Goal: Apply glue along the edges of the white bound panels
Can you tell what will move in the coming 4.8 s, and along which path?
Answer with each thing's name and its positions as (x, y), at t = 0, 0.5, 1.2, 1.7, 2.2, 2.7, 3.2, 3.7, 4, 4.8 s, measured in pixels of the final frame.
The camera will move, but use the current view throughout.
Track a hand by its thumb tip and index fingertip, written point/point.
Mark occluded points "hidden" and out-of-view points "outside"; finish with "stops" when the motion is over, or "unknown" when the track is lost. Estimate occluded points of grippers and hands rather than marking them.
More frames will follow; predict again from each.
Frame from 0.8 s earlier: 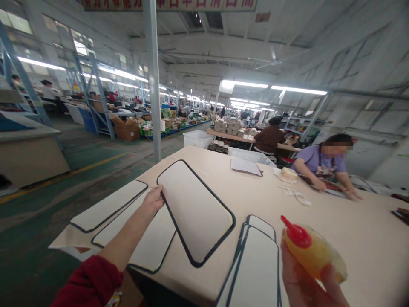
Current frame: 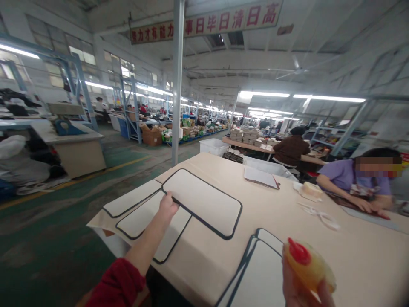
glue squeeze bottle with red nozzle: (308, 267) (256, 252) (247, 251) (264, 263) (292, 237) (304, 247) (316, 261) (318, 261) (325, 272) (310, 267)
white panel with dark binding: (213, 215) (220, 218) (204, 238) (189, 234) (171, 246) (178, 247) (179, 246) (177, 240) (178, 241) (180, 247)
right hand: (325, 275)/(305, 256) (267, 256)/(260, 246) (260, 253)/(249, 245) (276, 261)/(264, 252) (299, 241)/(297, 218) (310, 257)/(302, 222) (330, 261)/(311, 231) (330, 260)/(321, 236) (322, 274)/(330, 247) (304, 269)/(330, 253)

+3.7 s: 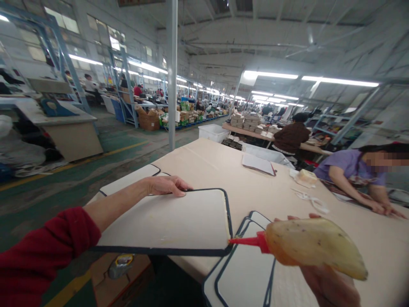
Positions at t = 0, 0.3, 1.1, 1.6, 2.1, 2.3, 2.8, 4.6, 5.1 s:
glue squeeze bottle with red nozzle: (309, 244) (314, 254) (300, 249) (276, 238) (261, 233) (254, 231) (251, 230) hidden (254, 229)
white panel with dark binding: (169, 222) (171, 223) (174, 228) (171, 225) (166, 219) (165, 218) (168, 216) (188, 196) (188, 198)
left hand: (188, 200)/(196, 199) (189, 198)/(197, 196) (192, 196)/(197, 194) (187, 193)/(193, 191) (181, 189)/(187, 187) (180, 187)/(185, 184) (183, 183)/(186, 181) (191, 169)/(192, 168) (192, 169)/(192, 169)
right hand: (323, 244)/(315, 220) (312, 256)/(322, 231) (295, 251)/(322, 236) (271, 245)/(294, 229) unknown

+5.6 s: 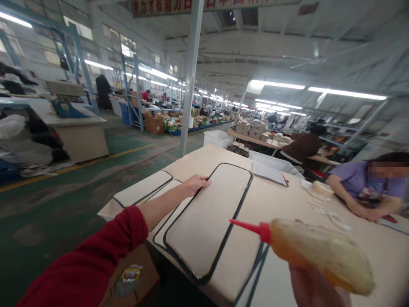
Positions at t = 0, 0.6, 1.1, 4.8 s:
glue squeeze bottle with red nozzle: (316, 249) (270, 252) hidden outside
white panel with dark binding: (210, 219) (216, 231) (210, 234) (213, 240)
left hand: (218, 185)/(216, 183) (222, 207)/(225, 202) (211, 212)/(222, 201) (244, 301)/(236, 282)
right hand: (305, 254)/(316, 231) (274, 257)/(291, 242) unknown

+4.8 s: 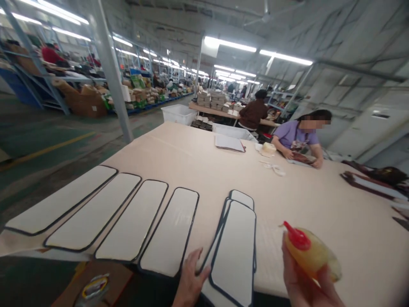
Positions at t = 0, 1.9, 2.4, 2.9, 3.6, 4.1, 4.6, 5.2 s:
glue squeeze bottle with red nozzle: (311, 252) hidden hidden hidden outside outside outside outside
white panel with dark binding: (235, 250) (367, 247) (381, 260) (369, 253) outside outside hidden hidden
left hand: (206, 269)/(201, 254) (288, 239)/(285, 222) (270, 230)/(268, 227) (285, 230)/(278, 226) (308, 218)/(302, 218) (349, 263)/(324, 253) (365, 288)/(336, 271) (340, 268)/(318, 253)

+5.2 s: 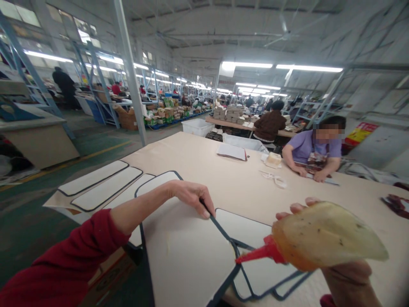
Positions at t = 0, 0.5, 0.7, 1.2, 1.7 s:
glue squeeze bottle with red nozzle: (323, 238) (330, 244) (330, 247) (329, 258) (321, 258)
white panel with dark binding: (185, 252) (186, 241) (185, 241) (180, 236) (180, 231)
left hand: (210, 226)/(214, 223) (208, 209)/(209, 212) (207, 207)/(207, 212) (205, 205)/(204, 209) (202, 200)/(201, 205)
right hand: (335, 215)/(313, 204) (339, 228)/(323, 212) (360, 243)/(326, 216) (357, 244)/(327, 224) (340, 245)/(316, 221)

